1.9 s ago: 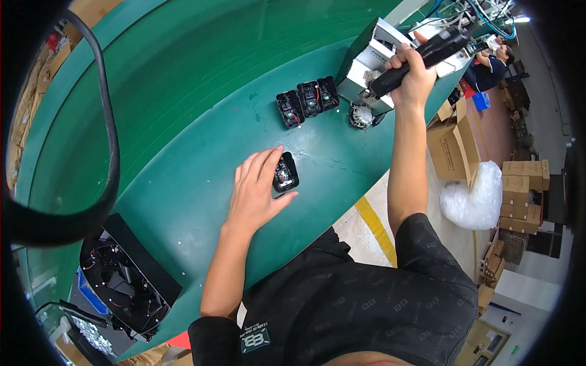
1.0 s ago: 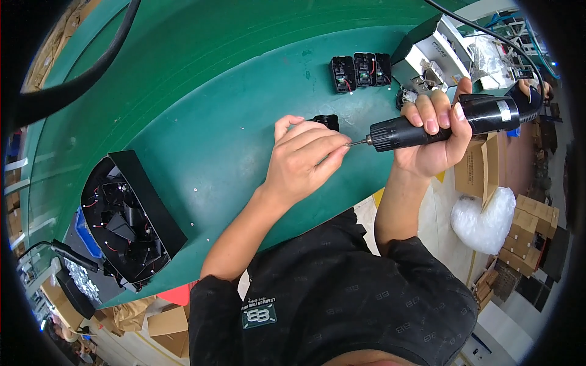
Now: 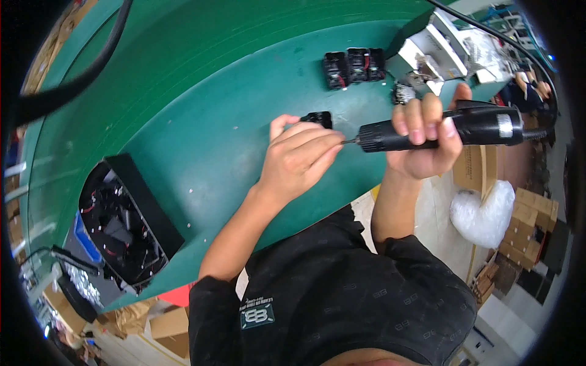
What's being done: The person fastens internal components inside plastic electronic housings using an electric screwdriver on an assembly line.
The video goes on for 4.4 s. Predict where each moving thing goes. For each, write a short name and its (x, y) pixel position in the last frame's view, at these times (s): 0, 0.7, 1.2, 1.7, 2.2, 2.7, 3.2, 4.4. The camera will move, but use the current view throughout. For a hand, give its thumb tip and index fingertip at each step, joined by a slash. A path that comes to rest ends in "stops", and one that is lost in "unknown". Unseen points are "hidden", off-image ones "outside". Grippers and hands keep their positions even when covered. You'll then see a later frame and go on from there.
black electric screwdriver: (441, 130) (447, 123) (413, 135) (394, 142) (390, 136) (388, 129) (436, 135) (469, 74)
black plastic electronic housing: (318, 123) (318, 123) (311, 135) (311, 134) (310, 134) (311, 133) (224, 170) (126, 183)
left hand: (330, 148)/(334, 143) (303, 173)/(304, 112) (310, 163)/(309, 112) (310, 156)/(310, 114) (312, 156)/(309, 115) (313, 152)/(307, 116) (243, 185)/(201, 148) (128, 180)/(96, 163)
right hand: (447, 129)/(461, 80) (428, 119)/(440, 77) (393, 126)/(415, 86) (366, 129)/(397, 95) (361, 127)/(388, 100) (350, 123)/(374, 108) (441, 140)/(446, 97) (465, 58)/(475, 47)

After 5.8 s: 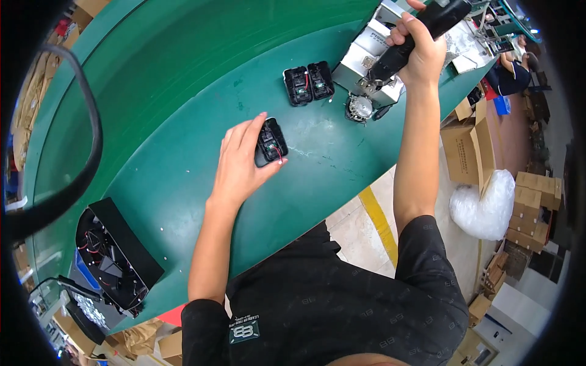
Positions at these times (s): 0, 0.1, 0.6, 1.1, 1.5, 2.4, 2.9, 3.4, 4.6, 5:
black electric screwdriver: (418, 38) (422, 44) (401, 109) (378, 120) (376, 122) (337, 123) (328, 126) (327, 129) (438, 63) (442, 69)
left hand: (279, 159)/(262, 112) (281, 166)/(260, 118) (294, 180)/(287, 143) (290, 172)/(288, 165) (293, 175)/(286, 159) (285, 169)/(277, 122) (284, 170)/(278, 123) (287, 166)/(277, 123) (282, 167)/(268, 116) (283, 172)/(268, 118)
right hand: (415, 19)/(413, 2) (425, 31)/(418, 9) (436, 89)/(424, 45) (407, 99)/(395, 56) (406, 108)/(393, 66) (310, 116)/(328, 82) (294, 123)/(314, 102) (284, 129)/(307, 108) (430, 38)/(446, 28) (440, 49)/(449, 36)

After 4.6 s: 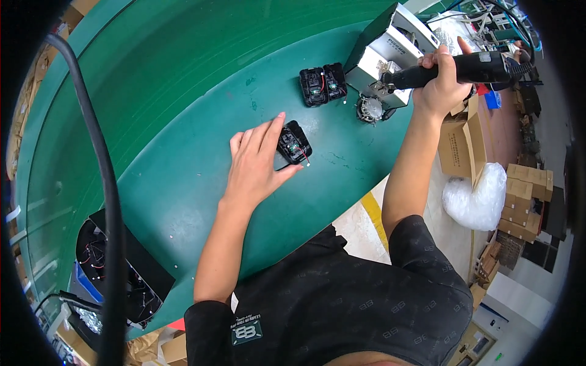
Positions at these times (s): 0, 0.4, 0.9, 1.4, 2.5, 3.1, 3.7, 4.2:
black electric screwdriver: (447, 72) (450, 78) (416, 132) (408, 133) (379, 138) (379, 142) (368, 142) (364, 122)
black plastic electronic housing: (293, 143) (290, 142) (290, 142) (290, 142) (295, 143) (294, 144) (291, 143) (280, 134)
left hand: (294, 168)/(282, 117) (296, 172)/(283, 119) (322, 183)/(320, 158) (321, 180)/(315, 171) (301, 164)/(296, 119) (301, 162)/(297, 120) (300, 159)/(291, 118) (287, 152)/(270, 113)
right hand: (442, 49)/(455, 39) (451, 60)/(457, 47) (446, 117)/(441, 78) (438, 120)/(432, 79) (365, 127)/(384, 92) (365, 131)/(388, 101) (346, 132)/(368, 119) (343, 116)/(364, 80)

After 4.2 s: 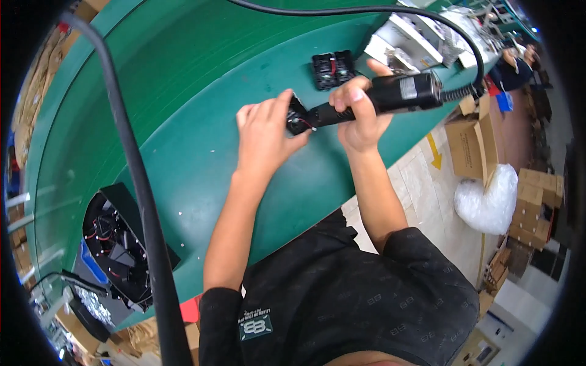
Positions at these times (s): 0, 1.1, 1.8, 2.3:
black electric screwdriver: (375, 100) (443, 43) (436, 33) (435, 43)
black plastic electronic housing: (324, 71) (324, 71) (329, 72) (310, 133)
left hand: (302, 133)/(287, 93) (139, 250)/(101, 234) (328, 91)/(321, 47) (321, 148)/(310, 103)
right hand: (356, 92)/(375, 62) (427, 37)/(429, 12) (423, 18)/(427, 5) (436, 26)/(438, 14)

